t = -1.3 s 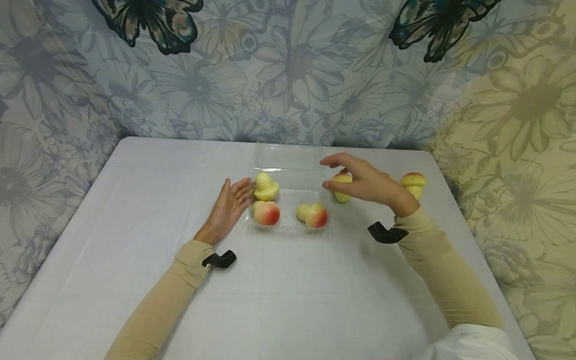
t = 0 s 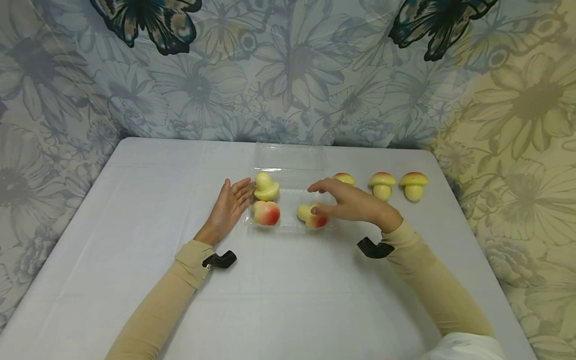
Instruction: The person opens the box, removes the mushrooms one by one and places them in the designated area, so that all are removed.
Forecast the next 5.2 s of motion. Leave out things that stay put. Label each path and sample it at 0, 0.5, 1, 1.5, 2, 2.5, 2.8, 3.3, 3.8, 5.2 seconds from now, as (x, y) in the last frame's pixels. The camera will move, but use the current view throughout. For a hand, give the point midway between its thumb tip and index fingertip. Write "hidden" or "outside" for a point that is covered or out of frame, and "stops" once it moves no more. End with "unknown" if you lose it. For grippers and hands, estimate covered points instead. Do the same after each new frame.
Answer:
yellow toy mushroom with red cap: (312, 215) (312, 215) (312, 215) (310, 213) (309, 211) (310, 207) (307, 204) (303, 205) (300, 206) (295, 210)
right hand: (319, 201) (317, 209) (316, 213) (318, 215) (316, 211) (321, 206) (319, 202) (313, 201) (301, 204) (294, 208)

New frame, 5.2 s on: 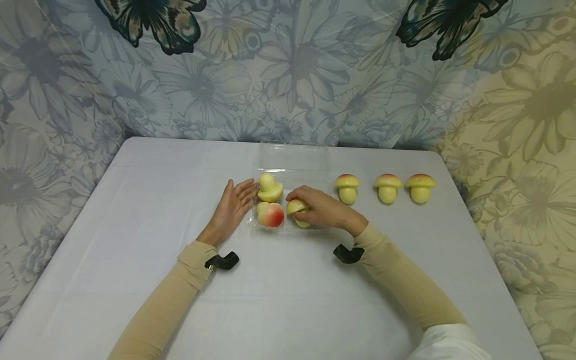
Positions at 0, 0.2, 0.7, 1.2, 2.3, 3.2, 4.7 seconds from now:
yellow toy mushroom with red cap: (299, 212) (299, 212) (300, 211) (304, 208) (317, 204) (332, 201) (361, 207)
right hand: (298, 209) (298, 210) (299, 208) (302, 205) (315, 201) (331, 197) (362, 201)

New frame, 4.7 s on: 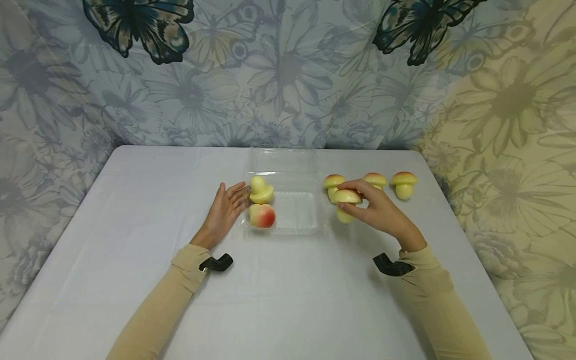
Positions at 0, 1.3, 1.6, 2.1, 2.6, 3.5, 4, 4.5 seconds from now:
yellow toy mushroom with red cap: (347, 204) (346, 220) (343, 222) (342, 225) (339, 223) (338, 226) stops
right hand: (348, 198) (347, 212) (344, 215) (342, 219) (341, 220) (340, 219) (348, 204) (341, 188)

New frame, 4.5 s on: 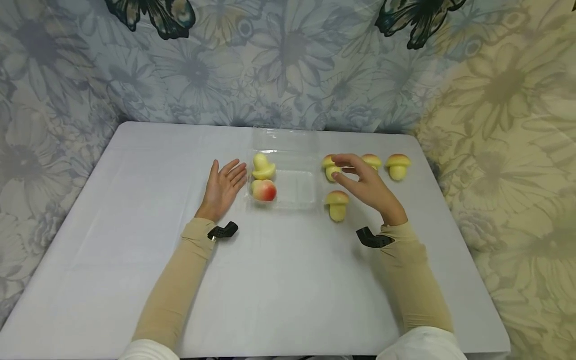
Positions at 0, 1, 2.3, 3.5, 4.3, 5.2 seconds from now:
right hand: (341, 167) (304, 140) (271, 128) (267, 152) (266, 160) (276, 167)

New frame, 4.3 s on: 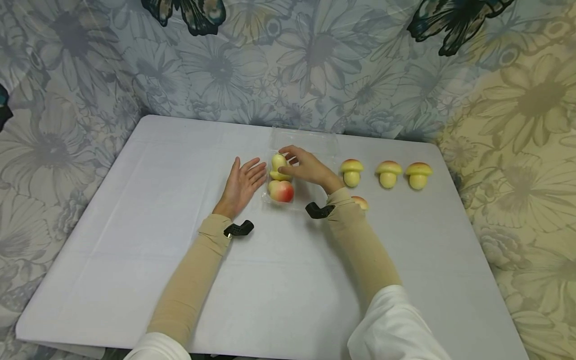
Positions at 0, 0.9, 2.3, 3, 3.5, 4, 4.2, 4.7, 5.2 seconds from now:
yellow toy mushroom with red cap: (281, 168) (289, 173) (296, 179) (305, 168) (313, 165) (322, 163) (327, 163) (337, 163) (347, 160)
right hand: (287, 161) (296, 169) (299, 179) (305, 167) (313, 163) (322, 159) (326, 158) (337, 158) (348, 154)

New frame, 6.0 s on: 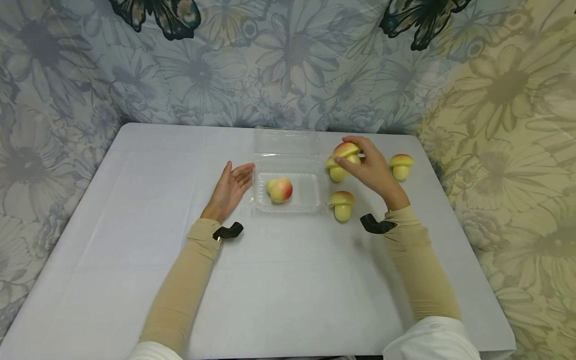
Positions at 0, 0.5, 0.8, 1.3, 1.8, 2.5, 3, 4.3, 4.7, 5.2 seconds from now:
yellow toy mushroom with red cap: (347, 154) (356, 153) (362, 155) (374, 160) (378, 165) (384, 173) (383, 179) (378, 197) stops
right hand: (348, 148) (357, 147) (364, 148) (376, 153) (380, 159) (387, 166) (388, 172) (383, 187) stops

